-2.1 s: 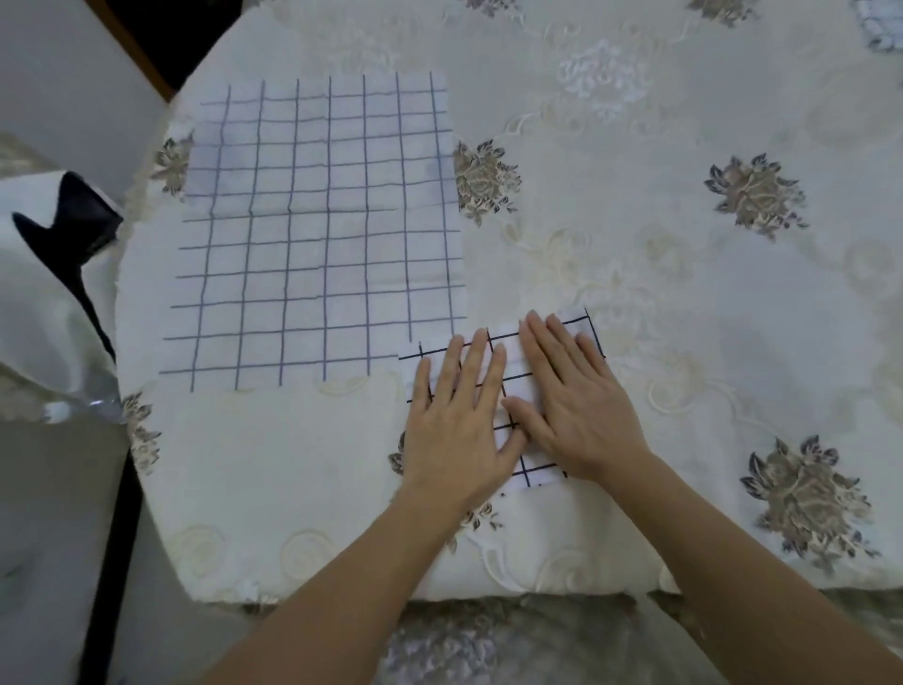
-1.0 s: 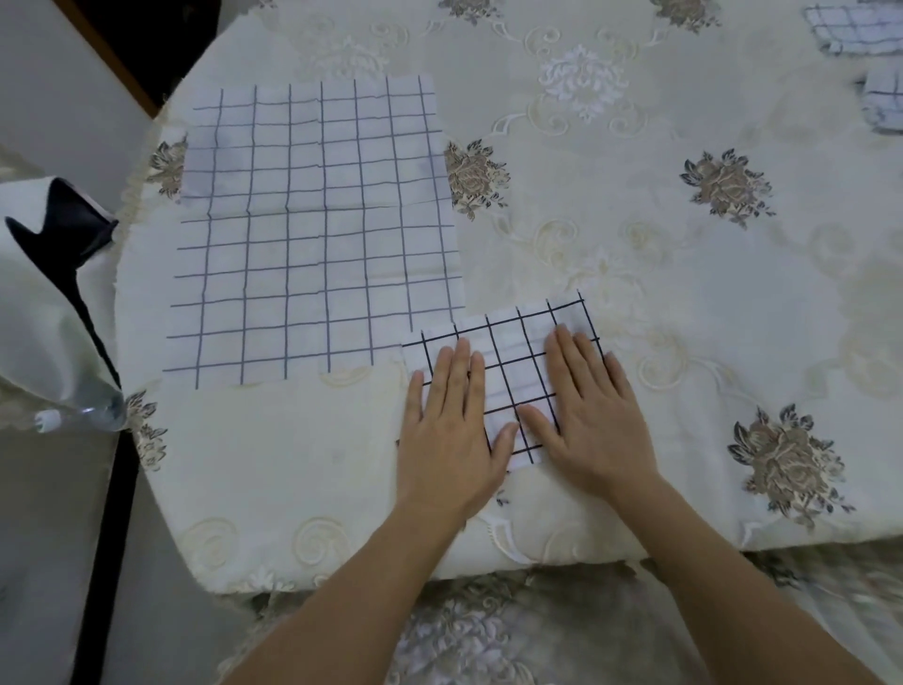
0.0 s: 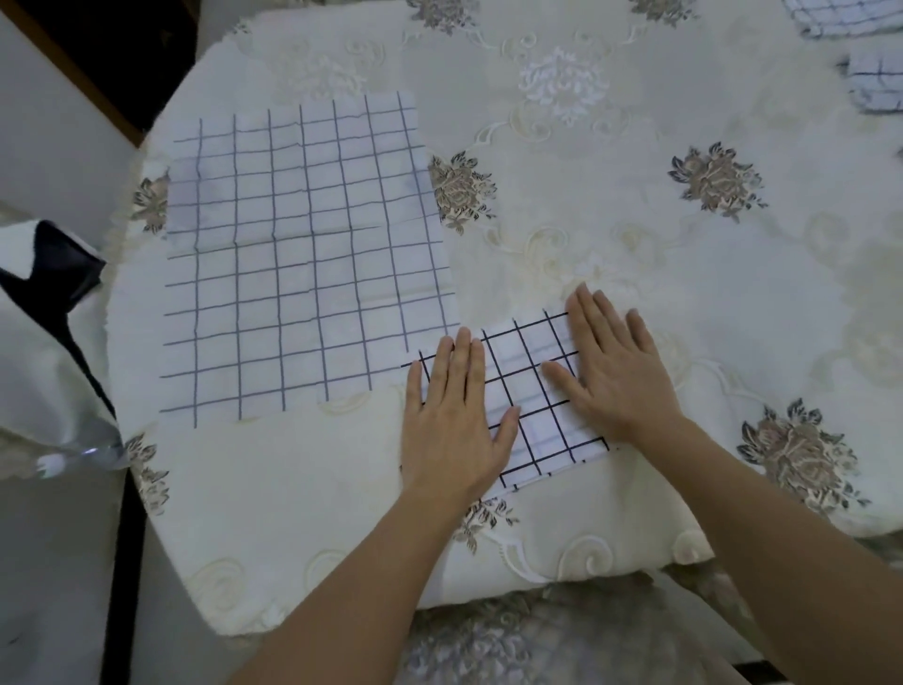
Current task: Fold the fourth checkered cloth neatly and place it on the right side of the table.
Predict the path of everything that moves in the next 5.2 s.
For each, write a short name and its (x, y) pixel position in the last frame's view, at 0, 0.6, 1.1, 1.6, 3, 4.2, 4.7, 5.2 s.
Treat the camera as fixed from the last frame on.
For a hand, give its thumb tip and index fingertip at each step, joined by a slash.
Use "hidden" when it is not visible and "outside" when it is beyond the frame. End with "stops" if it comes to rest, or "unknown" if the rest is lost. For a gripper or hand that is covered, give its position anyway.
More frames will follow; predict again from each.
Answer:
white checkered cloth: (514, 404) (517, 422) (514, 420) (610, 406) (585, 383) (574, 411) (588, 417) (573, 417)
left hand: (512, 405)/(471, 344) (597, 369)/(627, 357) (600, 369)/(620, 359) (685, 334)/(694, 320) (606, 473)/(611, 439) (503, 440)/(510, 409) (540, 435)/(541, 365) (545, 422)/(529, 355)
right hand: (549, 360)/(576, 298) (624, 398)/(638, 389) (604, 396)/(621, 406) (714, 380)/(706, 384) (631, 408)/(625, 386) (555, 463)/(556, 440) (507, 432)/(526, 363) (540, 404)/(565, 338)

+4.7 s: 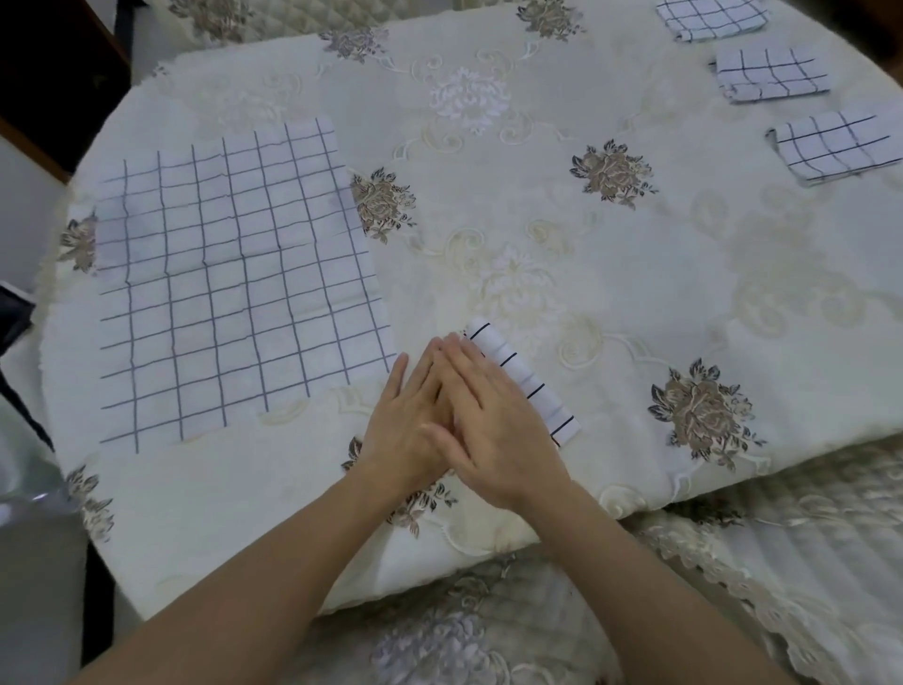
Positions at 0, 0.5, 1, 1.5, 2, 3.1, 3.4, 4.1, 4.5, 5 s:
white checkered cloth: (505, 395) (498, 398) (498, 398) (498, 398) (498, 398) (498, 398) (498, 398) (498, 398) (503, 394) (527, 359)
left hand: (470, 419)/(464, 354) (472, 406)/(453, 347) (473, 401)/(455, 344) (465, 375)/(465, 325) (514, 382)/(532, 337) (508, 400)/(473, 351) (503, 413)/(456, 358) (494, 434)/(460, 393) (496, 448)/(465, 408) (464, 368)/(496, 376)
right hand: (427, 415)/(443, 353) (466, 390)/(487, 328) (475, 389)/(503, 327) (469, 439)/(511, 372) (499, 454)/(543, 401) (511, 388)/(493, 354) (505, 403)/(508, 341) (538, 357)/(547, 340) (518, 366)/(533, 375) (559, 327)/(551, 341)

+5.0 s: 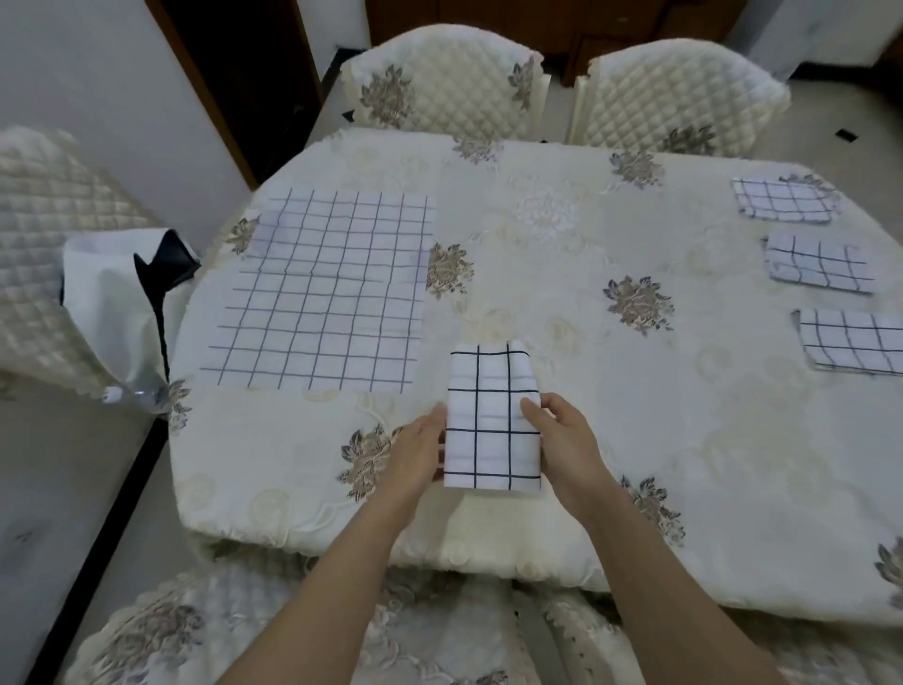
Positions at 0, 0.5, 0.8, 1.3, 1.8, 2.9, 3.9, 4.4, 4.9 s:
white checkered cloth: (492, 418) (557, 454) (633, 497) outside outside outside outside outside outside
left hand: (444, 406)/(468, 423) (509, 421)/(509, 459) (585, 451)/(579, 496) outside outside outside outside outside outside
right hand: (522, 404)/(515, 412) (603, 422)/(587, 462) (697, 482)/(690, 533) outside outside outside outside outside outside

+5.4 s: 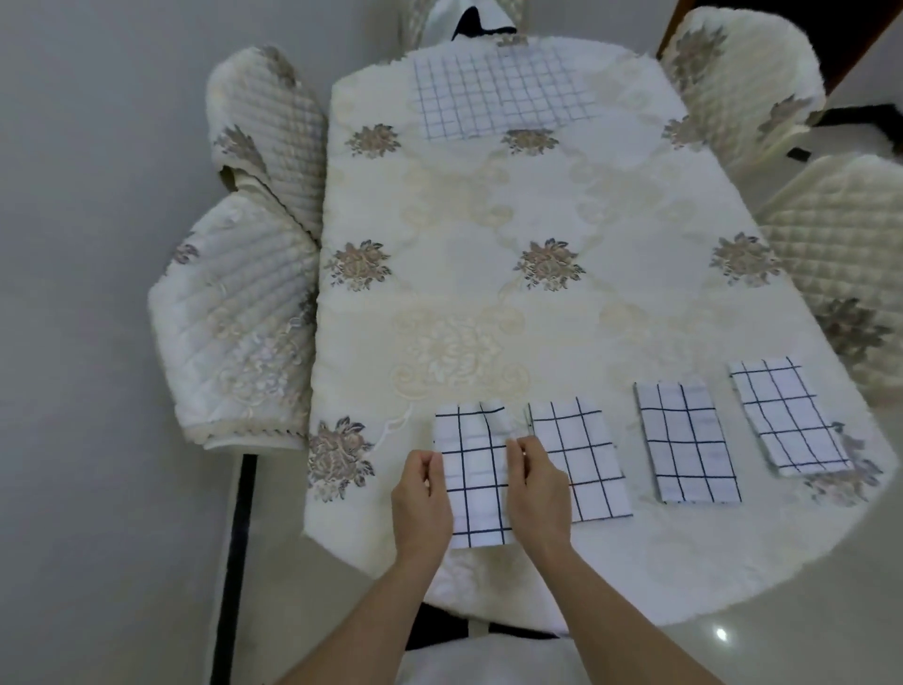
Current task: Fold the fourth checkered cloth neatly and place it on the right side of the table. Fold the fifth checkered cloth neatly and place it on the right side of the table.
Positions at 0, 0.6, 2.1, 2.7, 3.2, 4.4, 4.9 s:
left hand: (435, 455)/(442, 474) (430, 476)/(435, 483) (485, 218)/(460, 169) (814, 384)/(793, 324) outside outside outside
right hand: (514, 444)/(512, 471) (496, 450)/(501, 466) (521, 230)/(532, 182) outside outside outside outside

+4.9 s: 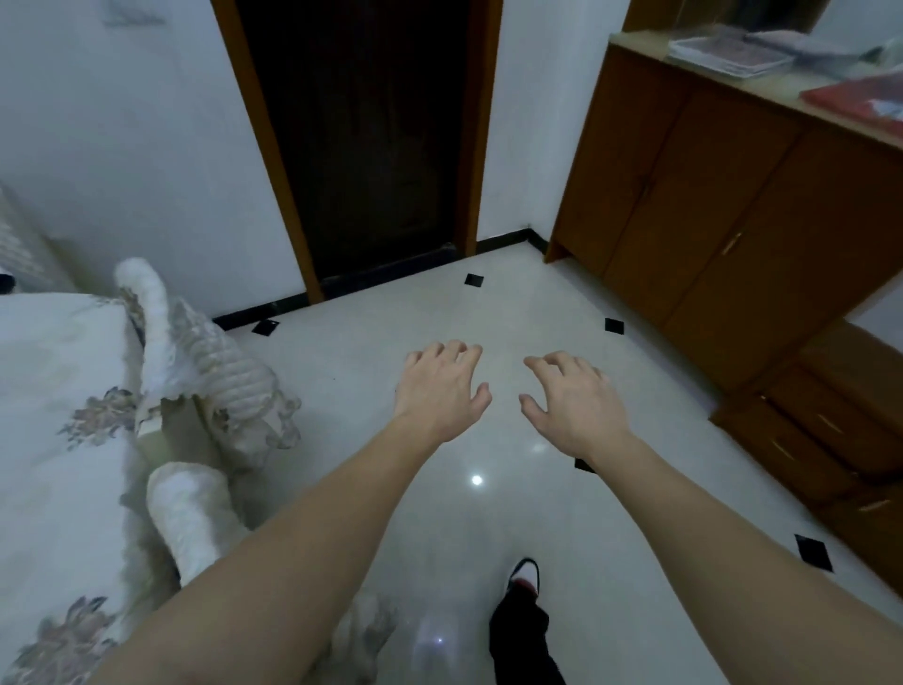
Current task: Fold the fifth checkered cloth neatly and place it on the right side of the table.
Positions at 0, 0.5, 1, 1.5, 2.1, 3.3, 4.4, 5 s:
left hand: (483, 383)/(470, 353) (431, 232)/(414, 218) (319, 196)/(299, 187) (194, 162)/(176, 160) (76, 141)/(52, 140) outside outside outside
right hand: (523, 393)/(529, 357) (466, 233)/(465, 216) (350, 199)/(341, 187) (223, 166)/(214, 159) (97, 140)/(81, 134) outside outside outside

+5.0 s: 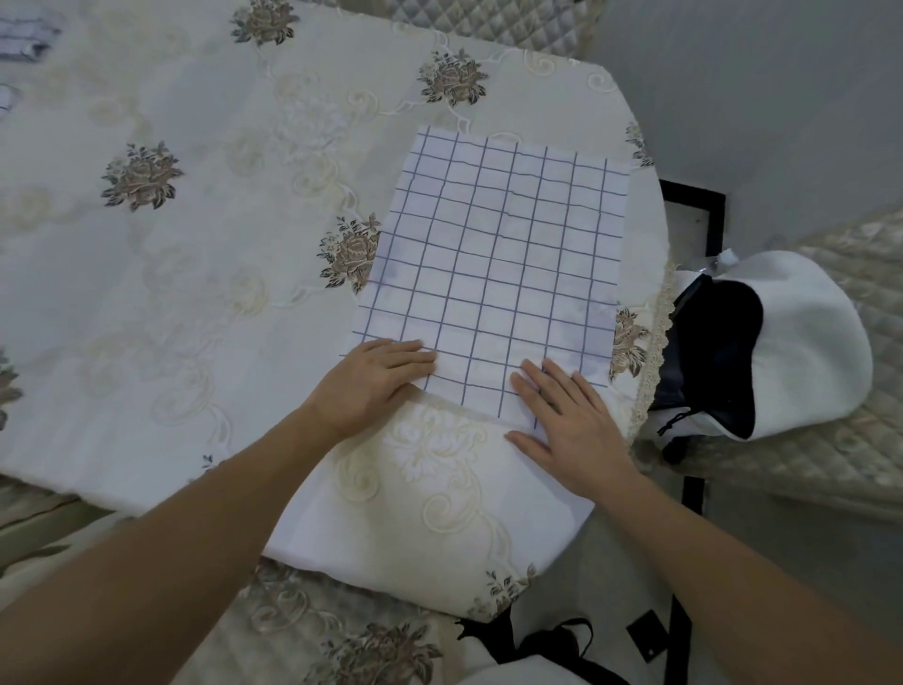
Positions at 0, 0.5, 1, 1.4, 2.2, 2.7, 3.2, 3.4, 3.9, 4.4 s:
white checkered cloth: (494, 268) (492, 305) (497, 423) (493, 432) (485, 365) (483, 359) stops
left hand: (412, 383)/(429, 369) (399, 435)/(414, 420) (404, 584)/(416, 558) (376, 514)/(380, 514) (410, 278)/(399, 290) (399, 276)/(386, 266) (457, 367)/(439, 324) (435, 379)/(415, 333) (470, 408)/(449, 356) (452, 417)/(426, 365)
right hand: (513, 429)/(522, 377) (572, 462)/(552, 430) (601, 581)/(564, 543) (610, 512)/(568, 472) (563, 288)/(558, 291) (557, 275)/(558, 267) (506, 380)/(523, 331) (540, 390)/(560, 340) (501, 402)/(524, 350) (532, 419)/(558, 360)

